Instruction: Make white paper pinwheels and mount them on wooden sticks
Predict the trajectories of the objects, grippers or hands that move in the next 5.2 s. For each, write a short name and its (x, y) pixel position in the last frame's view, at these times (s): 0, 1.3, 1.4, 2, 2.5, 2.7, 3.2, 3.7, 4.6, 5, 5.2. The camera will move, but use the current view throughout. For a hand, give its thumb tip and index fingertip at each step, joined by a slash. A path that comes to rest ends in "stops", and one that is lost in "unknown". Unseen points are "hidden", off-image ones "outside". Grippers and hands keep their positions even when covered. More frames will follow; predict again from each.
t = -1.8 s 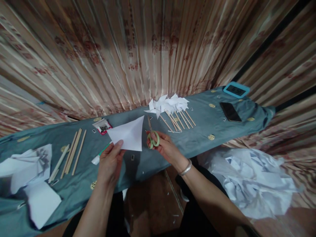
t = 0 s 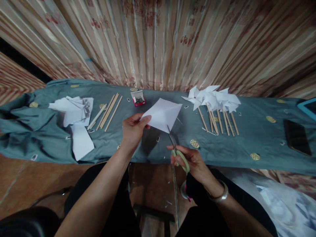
white creased paper square: (163, 114) (164, 114) (165, 114) (165, 113) (165, 113) (165, 114) (165, 114) (166, 113) (169, 118) stops
left hand: (153, 115)/(151, 118) (155, 116)/(152, 119) (155, 116)/(152, 119) (156, 116)/(153, 119) (155, 117)/(153, 120) (155, 118)/(153, 120) (156, 117)/(153, 120) (156, 117)/(153, 121) (161, 120)/(158, 123) stops

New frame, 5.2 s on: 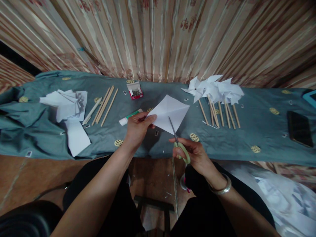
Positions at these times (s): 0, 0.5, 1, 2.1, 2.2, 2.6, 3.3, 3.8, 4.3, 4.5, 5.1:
white creased paper square: (168, 113) (168, 113) (168, 113) (174, 138) (176, 132) (172, 124) (154, 110) (158, 111) stops
scissors with pale green handles: (178, 142) (177, 141) (177, 142) (195, 130) (195, 129) (192, 124) (179, 139) (176, 148) stops
left hand: (159, 116)/(156, 118) (158, 116)/(156, 119) (159, 116)/(156, 119) (168, 131)/(165, 133) (166, 124)/(167, 128) (183, 139)/(178, 131) (159, 118)/(156, 116) (161, 120)/(158, 117) (163, 121)/(160, 119) stops
right hand: (174, 149)/(169, 141) (174, 149)/(169, 142) (173, 150)/(169, 143) (184, 140)/(187, 129) (183, 138)/(187, 127) (179, 130)/(185, 122) (175, 146)/(170, 142) (170, 157)/(167, 153) stops

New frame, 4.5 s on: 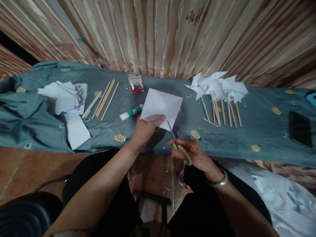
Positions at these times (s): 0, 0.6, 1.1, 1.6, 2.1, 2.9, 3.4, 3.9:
white creased paper square: (162, 107) (162, 107) (162, 107) (162, 107) (166, 110) (168, 111) stops
left hand: (165, 117)/(161, 114) (165, 117)/(161, 114) (164, 117)/(160, 113) (164, 117)/(160, 115) (166, 122)/(164, 120) (167, 123)/(164, 122) stops

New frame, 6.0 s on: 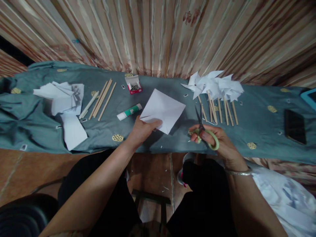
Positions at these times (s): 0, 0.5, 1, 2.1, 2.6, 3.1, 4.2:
white creased paper square: (163, 111) (177, 127) (181, 113) (160, 103) (161, 104) (161, 105) (162, 107)
scissors with pale green handles: (202, 128) (201, 121) (202, 119) (175, 138) stops
right hand: (198, 134)/(190, 132) (191, 128)/(189, 123) (187, 121)/(190, 118) (169, 147)/(164, 143) (168, 147)/(164, 144) (167, 147)/(165, 144) (166, 149)/(166, 144)

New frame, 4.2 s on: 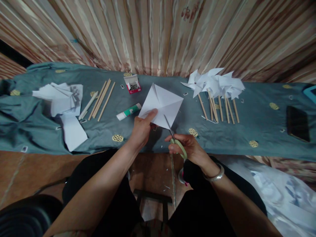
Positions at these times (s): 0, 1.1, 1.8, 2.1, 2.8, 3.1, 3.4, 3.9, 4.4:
white creased paper square: (161, 106) (163, 108) (163, 107) (157, 104) (176, 130) (180, 116) (174, 115) (158, 99) (164, 103)
scissors with pale green handles: (174, 138) (174, 138) (174, 138) (191, 137) (198, 124) (202, 118) (194, 119) (173, 141) (172, 138)
left hand: (160, 109)/(156, 111) (161, 111)/(159, 112) (160, 110)/(158, 111) (155, 108)/(153, 106) (175, 125)/(173, 129) (175, 120)/(178, 125) (175, 123)/(172, 122) (158, 110)/(156, 111) (163, 114)/(161, 115)
right hand: (166, 148)/(166, 144) (165, 148)/(167, 143) (165, 148)/(167, 144) (186, 146)/(183, 144) (186, 131)/(186, 125) (187, 120)/(190, 117) (181, 122)/(183, 120) (165, 146)/(164, 149) (165, 141)/(164, 144)

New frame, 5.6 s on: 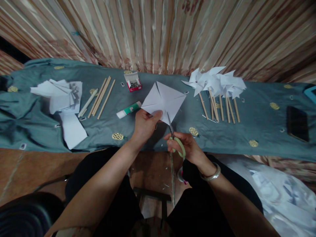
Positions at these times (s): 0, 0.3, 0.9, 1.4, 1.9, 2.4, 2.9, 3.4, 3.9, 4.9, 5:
white creased paper square: (164, 103) (163, 103) (166, 103) (167, 105) (166, 105) (166, 105) (166, 106) (166, 106) (163, 103) (170, 122) (170, 122)
scissors with pale green handles: (173, 136) (174, 136) (174, 135) (175, 134) (175, 134) (175, 134) (175, 134) (175, 134) (173, 138) (201, 119) (201, 119)
left hand: (163, 112)/(161, 112) (163, 111)/(161, 111) (165, 112)/(162, 112) (166, 115)/(163, 114) (166, 115)/(163, 115) (166, 115)/(164, 115) (166, 116)/(164, 115) (165, 115)/(164, 116) (163, 112)/(161, 111) (166, 126)/(158, 109) (164, 125)/(156, 109)
right hand: (166, 141)/(166, 144) (166, 141)/(166, 144) (166, 141)/(167, 142) (166, 140)/(167, 141) (166, 140)/(167, 141) (166, 140)/(168, 142) (166, 140)/(168, 142) (166, 139)/(169, 143) (166, 145)/(170, 143) (200, 123)/(208, 119) (200, 124)/(208, 120)

